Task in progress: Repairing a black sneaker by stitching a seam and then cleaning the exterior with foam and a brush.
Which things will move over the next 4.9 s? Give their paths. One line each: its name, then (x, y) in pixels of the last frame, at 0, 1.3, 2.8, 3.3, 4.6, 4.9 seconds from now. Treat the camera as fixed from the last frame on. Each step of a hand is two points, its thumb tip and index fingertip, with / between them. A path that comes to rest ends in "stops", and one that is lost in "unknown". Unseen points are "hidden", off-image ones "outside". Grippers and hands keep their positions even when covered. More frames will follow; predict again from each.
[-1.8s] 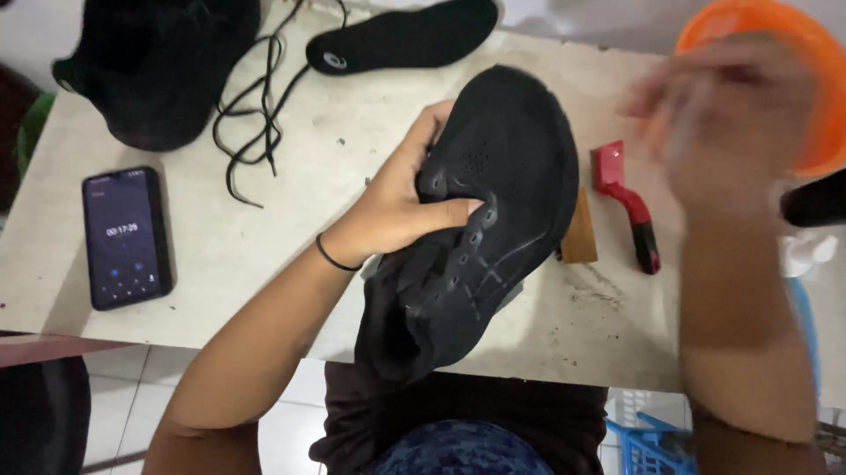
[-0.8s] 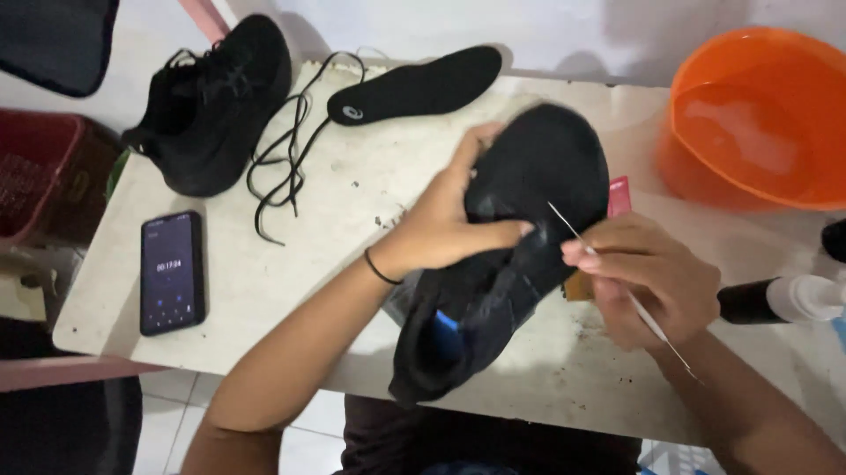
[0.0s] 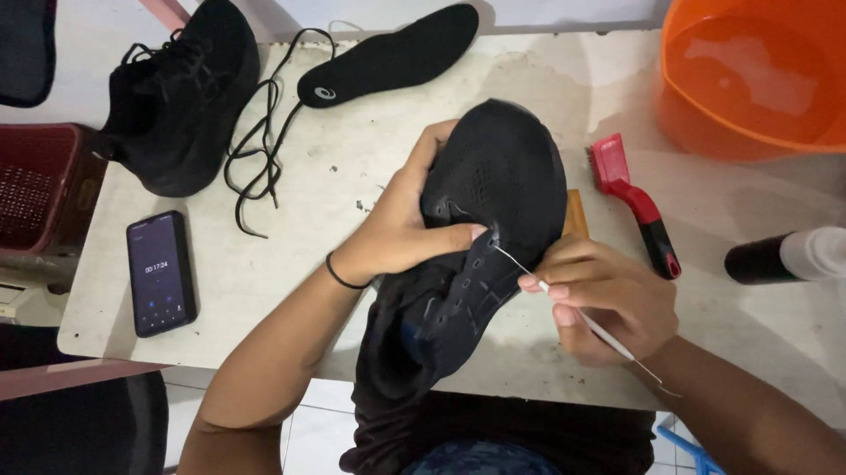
thin metal pick tool: (586, 318) (585, 314) (578, 321) (578, 322) (566, 335) (563, 335)
right hand: (559, 305)/(548, 292) (556, 293)/(545, 294) (545, 302)/(535, 301) (544, 305)/(537, 312) (529, 308)/(527, 330) (529, 313)/(527, 330)

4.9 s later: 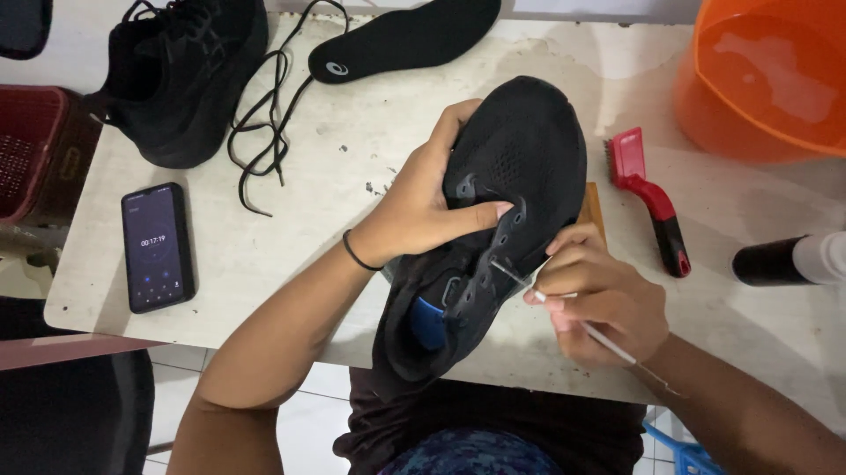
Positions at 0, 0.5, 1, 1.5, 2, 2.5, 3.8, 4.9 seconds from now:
right hand: (550, 301)/(547, 318) (548, 299)/(538, 307) (556, 301)/(555, 306) (553, 316)/(557, 321) (539, 319)/(541, 329) (548, 306)/(548, 321) (552, 307)/(545, 331) (547, 318)/(543, 334)

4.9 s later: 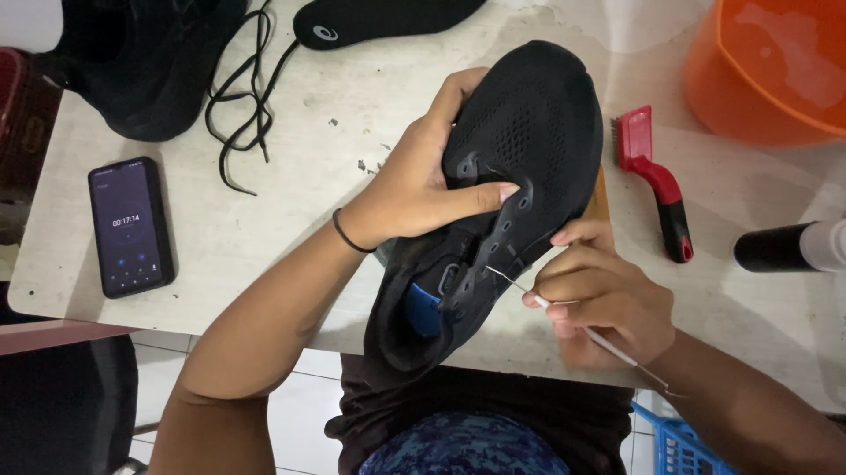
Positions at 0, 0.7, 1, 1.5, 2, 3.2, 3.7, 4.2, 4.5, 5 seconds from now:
thin metal pick tool: (584, 330) (575, 333) (575, 336) (569, 350) (557, 343) (558, 331) (552, 335) (551, 350) (549, 345) (543, 353)
left hand: (517, 186)/(502, 84) (508, 207)/(506, 72) (503, 220)/(510, 69) (504, 214)/(505, 68) (501, 211)/(502, 70) (497, 208)/(503, 71) stops
right hand: (552, 308)/(548, 325) (543, 321)/(539, 323) (545, 311)/(544, 325) (540, 333)/(543, 349) (529, 328)/(528, 337) (538, 309)/(530, 323) (532, 317)/(529, 329) (536, 336)/(529, 342) (533, 325)/(526, 339) (520, 323)/(515, 344)

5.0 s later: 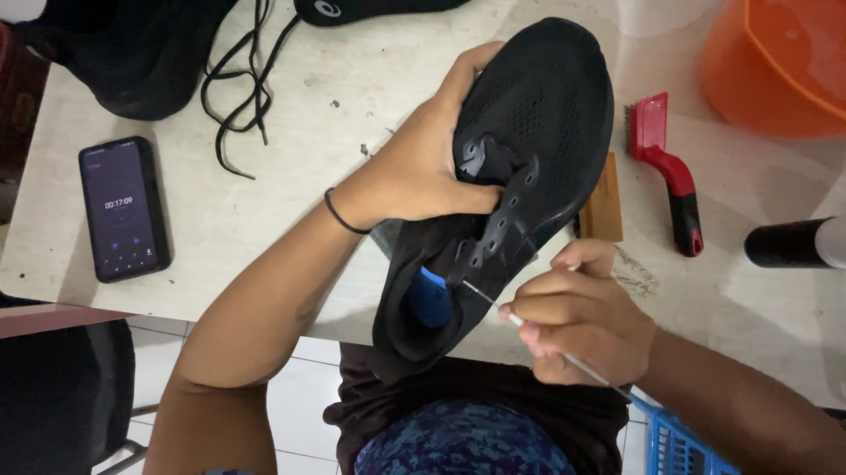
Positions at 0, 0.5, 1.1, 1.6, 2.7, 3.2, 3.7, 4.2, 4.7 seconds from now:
black unlaced sneaker: (496, 197) (493, 196) (495, 195) (491, 191) (477, 207) (489, 214) stops
thin metal pick tool: (553, 347) (545, 349) (546, 340) (551, 323) (561, 288) (564, 290) (569, 291) (567, 287) (558, 299)
left hand: (505, 194)/(515, 47) (508, 189)/(510, 47) (511, 184)/(507, 45) (510, 177)/(498, 48) (487, 163)/(462, 214) (498, 194)/(444, 186) (502, 188)/(447, 186) (499, 184)/(444, 188) (492, 184)/(437, 182)
right hand: (528, 316)/(523, 337) (519, 325)/(527, 345) (514, 301)/(523, 330) (522, 307)/(529, 325) (523, 257)/(513, 270) (540, 270)/(523, 282) (547, 267)/(534, 280) (546, 260)/(536, 282) (533, 277)/(526, 295)

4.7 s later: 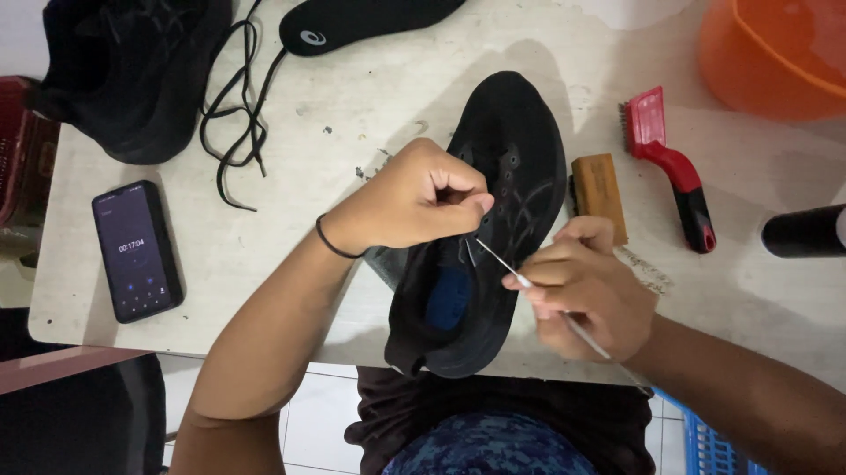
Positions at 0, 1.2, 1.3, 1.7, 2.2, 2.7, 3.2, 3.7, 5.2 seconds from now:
black unlaced sneaker: (478, 230) (478, 229) (479, 229) (479, 229) (481, 230) (486, 232) (483, 230) (484, 233) (396, 178)
thin metal pick tool: (562, 313) (562, 319) (564, 317) (562, 319) (569, 319) (575, 312) (574, 313) (576, 301) (577, 70)
grey cleaning cloth: (383, 264) (383, 264) (383, 264) (383, 264) (383, 264) (383, 264) (383, 264) (383, 264) (500, 268)
left hand: (483, 202)/(426, 207) (478, 196)/(423, 199) (480, 198)/(423, 203) (478, 198)/(423, 201) (482, 196)/(445, 228) (493, 199)/(452, 228) (488, 197)/(451, 229) (489, 203)/(454, 232) (392, 123)/(374, 154)
right hand: (534, 292)/(530, 309) (540, 291)/(527, 310) (544, 291)/(531, 306) (539, 292)/(524, 303) (544, 304)/(533, 306) (548, 295)/(540, 299) (544, 294)/(532, 301) (550, 292)/(540, 289) (511, 211)/(507, 170)

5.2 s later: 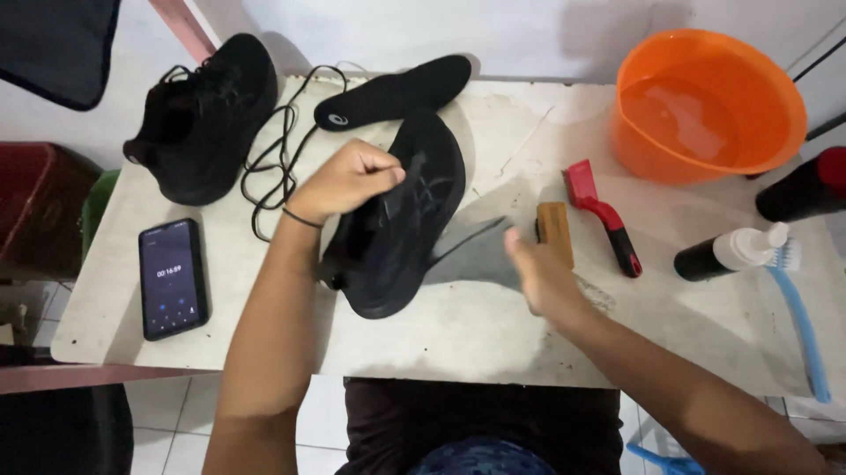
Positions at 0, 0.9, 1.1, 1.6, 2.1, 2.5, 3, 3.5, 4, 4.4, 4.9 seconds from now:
black unlaced sneaker: (399, 215) (405, 220) (405, 220) (405, 220) (405, 220) (405, 220) (405, 220) (404, 221) (405, 278) (398, 281) (411, 271)
grey cleaning cloth: (481, 256) (546, 256) (541, 355) (563, 362) (605, 412) (585, 413) (528, 405) (746, 357) (512, 204) (414, 263) (435, 273)
left hand: (398, 176)/(384, 197) (503, 331)/(480, 223) (517, 357)/(473, 269) (515, 344)/(504, 307) (535, 362)/(522, 334) (524, 363)/(510, 353) (496, 386)/(488, 340) (378, 230)/(395, 144) (391, 256)/(417, 223) (379, 243)/(407, 216) (390, 236)/(427, 213)
right hand: (487, 226)/(482, 206) (585, 228)/(578, 226) (542, 327)/(538, 263) (586, 334)/(598, 328) (619, 362)/(625, 381) (624, 356)/(632, 368) (576, 376)/(544, 353) (798, 381)/(773, 296) (486, 239)/(503, 165) (427, 291)/(409, 252) (431, 280)/(429, 259)

